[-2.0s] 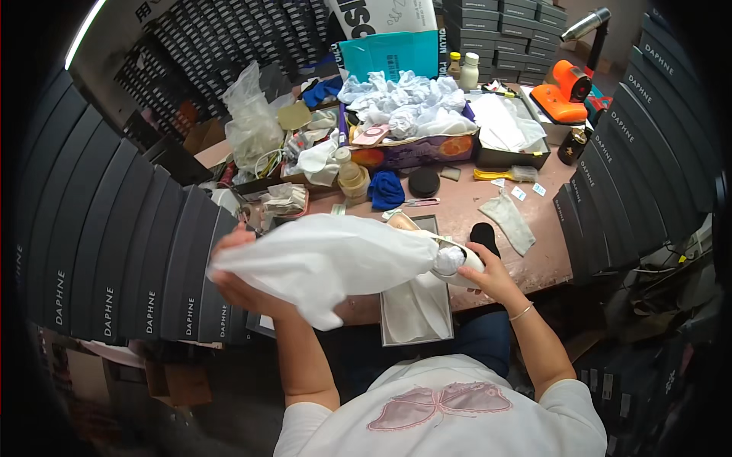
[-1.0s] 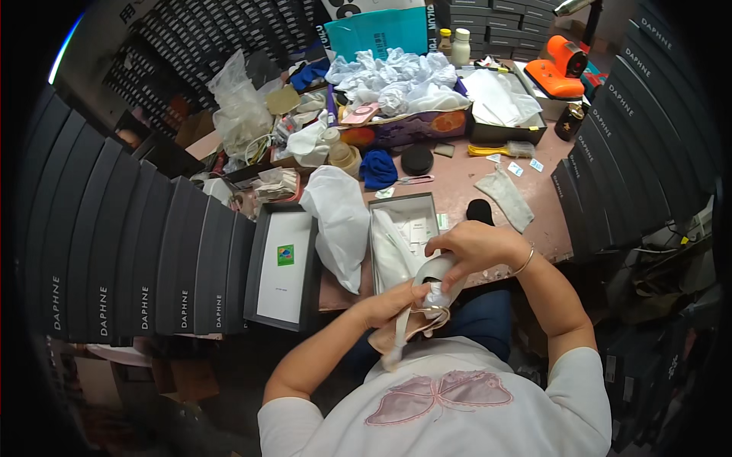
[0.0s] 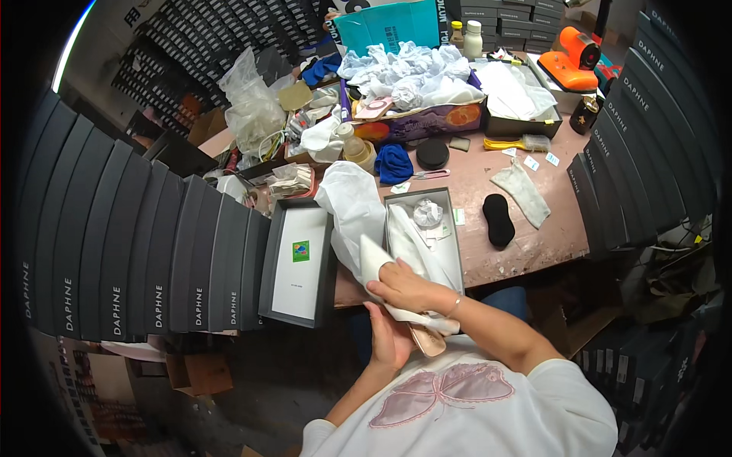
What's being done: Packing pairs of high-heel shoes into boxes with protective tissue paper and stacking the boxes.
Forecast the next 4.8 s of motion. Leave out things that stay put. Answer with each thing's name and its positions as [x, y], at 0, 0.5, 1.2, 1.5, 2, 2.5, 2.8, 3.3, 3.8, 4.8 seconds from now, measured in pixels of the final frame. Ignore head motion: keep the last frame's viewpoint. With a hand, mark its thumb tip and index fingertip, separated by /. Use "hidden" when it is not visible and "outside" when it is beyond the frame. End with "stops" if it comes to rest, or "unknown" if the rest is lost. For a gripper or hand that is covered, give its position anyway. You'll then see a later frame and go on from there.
white slingback high-heel shoe: [398, 292] [393, 310] [408, 325] [400, 328] [403, 299] [393, 301] [395, 299] [393, 291] [388, 286] [355, 220]
white shoe dust bag: [412, 244] [412, 244] [412, 244] [412, 244] [412, 244] [412, 244] [412, 244] [412, 244] [412, 244] [409, 260]
crumpled tissue paper ball: [428, 214] [428, 214] [428, 214] [428, 214] [428, 214] [428, 214] [427, 212] [399, 291] [398, 279] hidden
left hand: [362, 301]/[388, 281] [368, 279]/[376, 269] [367, 275]/[376, 264] [367, 278]/[383, 264] [364, 264]/[378, 256] [397, 310]/[421, 301] [401, 309]/[426, 301] [406, 309]/[407, 284] [409, 308]/[408, 288] [409, 304]/[377, 277]
right hand: [372, 292]/[381, 285] [381, 335]/[384, 308] [372, 298]/[378, 280] [387, 325]/[388, 301] [371, 318]/[383, 285] [431, 290]/[428, 272] [428, 216]/[426, 212] [418, 311]/[407, 301] [407, 293]/[405, 283] [419, 286]/[425, 246]

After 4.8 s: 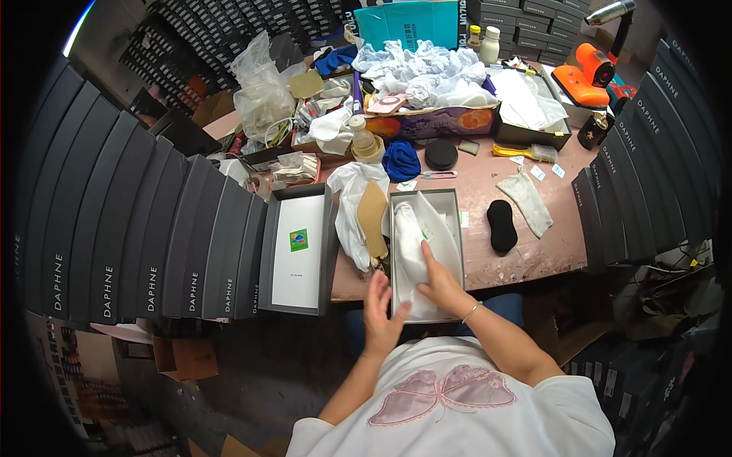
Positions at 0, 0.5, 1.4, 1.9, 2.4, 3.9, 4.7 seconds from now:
white slingback high-heel shoe: [409, 251] [395, 248] [369, 251] [401, 267] [470, 196] [404, 273] [394, 311]
white shoe dust bag: [411, 258] [393, 261] [363, 272] [381, 291] [378, 236] [421, 220] [421, 220]
crumpled tissue paper ball: hidden hidden hidden hidden [475, 199] hidden [445, 274]
left hand: [408, 303]/[377, 273] [383, 292]/[384, 284] [329, 279]/[351, 260] [348, 270]/[362, 262] [306, 291]/[318, 262] [385, 302]/[408, 277] [367, 274]/[373, 261]
right hand: [418, 286]/[426, 245] [409, 259]/[405, 229] [411, 267]/[401, 237] [429, 269]/[418, 240] [494, 212]/[503, 197] [390, 282]/[389, 262] [384, 340]/[384, 313]

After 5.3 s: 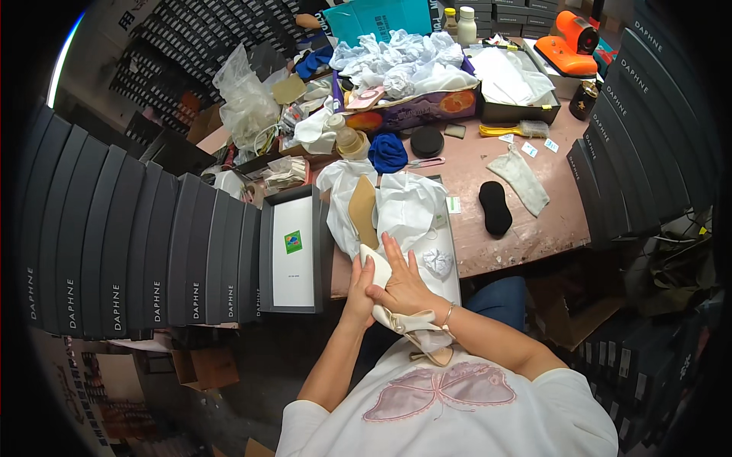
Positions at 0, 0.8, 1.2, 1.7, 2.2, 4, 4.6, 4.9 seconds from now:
white slingback high-heel shoe: [392, 303] [393, 290] [389, 302] [414, 302] [408, 283] [421, 233] [415, 232] [411, 229]
crumpled tissue paper ball: [437, 263] [437, 263] [437, 263] [435, 245] [408, 284] [421, 217] [416, 215] [411, 216]
left hand: [366, 255]/[372, 244] [369, 250]/[377, 238] [359, 253]/[372, 244] [414, 320]/[403, 294] [413, 314]/[390, 278] [439, 302]/[437, 296] [443, 287]/[444, 276] [434, 281]/[438, 283]
right hand: [363, 291]/[373, 254] [406, 338]/[403, 306] [408, 341]/[409, 328] [439, 254]/[433, 238] [426, 295]/[413, 278] [422, 215]/[419, 191] [418, 213]/[417, 193] [431, 244]/[431, 221]

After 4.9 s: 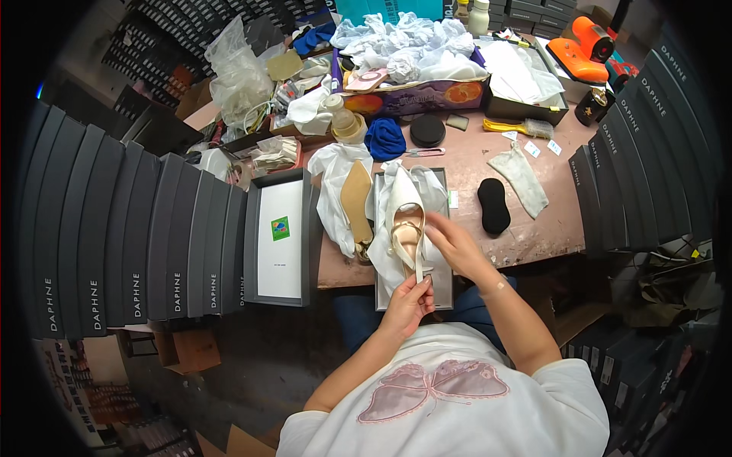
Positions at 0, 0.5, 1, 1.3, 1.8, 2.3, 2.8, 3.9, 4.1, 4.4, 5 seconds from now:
white slingback high-heel shoe: [357, 206] [357, 206] [349, 218] [341, 222] [400, 243] [360, 247] [317, 241] [392, 225] [412, 225] [402, 229] [394, 237]
white slingback high-heel shoe: [407, 223] [421, 227] [426, 213] stops
crumpled tissue paper ball: hidden hidden hidden hidden [422, 225] [355, 236] [301, 239] [384, 216] [408, 219] [399, 223] [390, 231]
left hand: [428, 279]/[431, 281] [365, 242]/[359, 229] [317, 219]/[318, 207] [299, 235]/[302, 221] [359, 264]/[369, 245] [365, 250]/[383, 237] [317, 247]/[333, 216] [386, 228]/[404, 218] [402, 265]/[388, 248] [407, 293]/[403, 288] [396, 296]/[406, 301]
right hand: [427, 240]/[429, 216] [449, 274]/[441, 249] [457, 244]/[449, 244] [383, 266]/[375, 266] [403, 291]/[410, 282] [418, 280]/[421, 272] [444, 289]/[435, 278] [424, 287]/[418, 294] [413, 281]/[407, 296] [406, 285]/[408, 294] [409, 282]/[393, 267]

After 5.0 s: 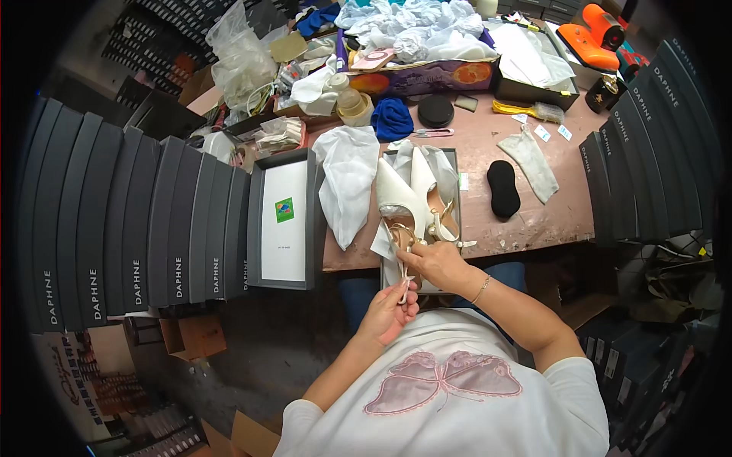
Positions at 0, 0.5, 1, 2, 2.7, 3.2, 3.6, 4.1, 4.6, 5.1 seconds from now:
white slingback high-heel shoe: [400, 219] [398, 217] [400, 213] [400, 213] [400, 213] [400, 213] [403, 206] [360, 229] [359, 243] [369, 245]
white slingback high-heel shoe: [432, 199] [432, 199] [432, 199] [432, 199] [432, 199] [432, 199] [432, 199] [424, 185] [430, 190] [430, 190]
left hand: [402, 280]/[413, 285] [415, 323]/[418, 337] [445, 310]/[449, 316] [382, 264]/[382, 260] [385, 265]/[385, 263] [378, 212]/[357, 188] [399, 202]/[380, 180] [350, 202]/[364, 190] [354, 214]/[372, 195] [359, 213]/[380, 195]
right hand: [415, 266]/[399, 250] [415, 253]/[403, 242] [476, 302]/[473, 291] [637, 280]/[633, 281] [638, 282]/[628, 284] [545, 235]/[544, 230] [433, 211]/[432, 189] [429, 221]/[437, 197] [421, 304]/[416, 280] [415, 309]/[412, 293]

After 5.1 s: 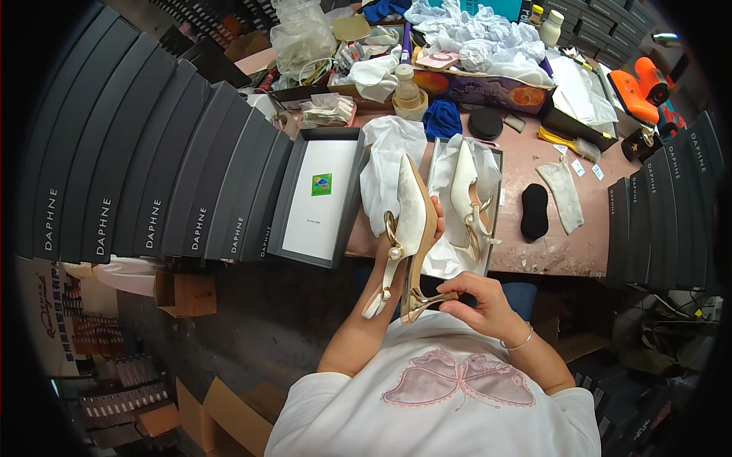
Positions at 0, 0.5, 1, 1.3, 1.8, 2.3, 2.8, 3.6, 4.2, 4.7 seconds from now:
white slingback high-heel shoe: [414, 234] [440, 225] [434, 173] [455, 154] [445, 180] [424, 207] [413, 204] [413, 202] [416, 208] [429, 204]
off-white wiping cloth: [562, 193] [562, 193] [560, 193] [557, 197] [473, 265] [445, 301] [452, 282] [424, 306] [412, 298] [416, 287]
left hand: [402, 202]/[425, 189] [393, 241]/[439, 239] [410, 207]/[436, 210] [430, 182]/[456, 191] [419, 204]/[454, 209] [408, 224]/[439, 231] [396, 220]/[428, 225] [391, 240]/[427, 208] [391, 243]/[423, 226] [398, 247]/[426, 232]
right hand: [443, 306]/[443, 290] [449, 301]/[445, 285] [570, 175]/[575, 175] [568, 166]/[570, 167] [481, 268]/[484, 254] [446, 297]/[441, 278] [439, 299]/[433, 282] [447, 318]/[446, 306] [429, 310]/[418, 293] [439, 298]/[430, 280]

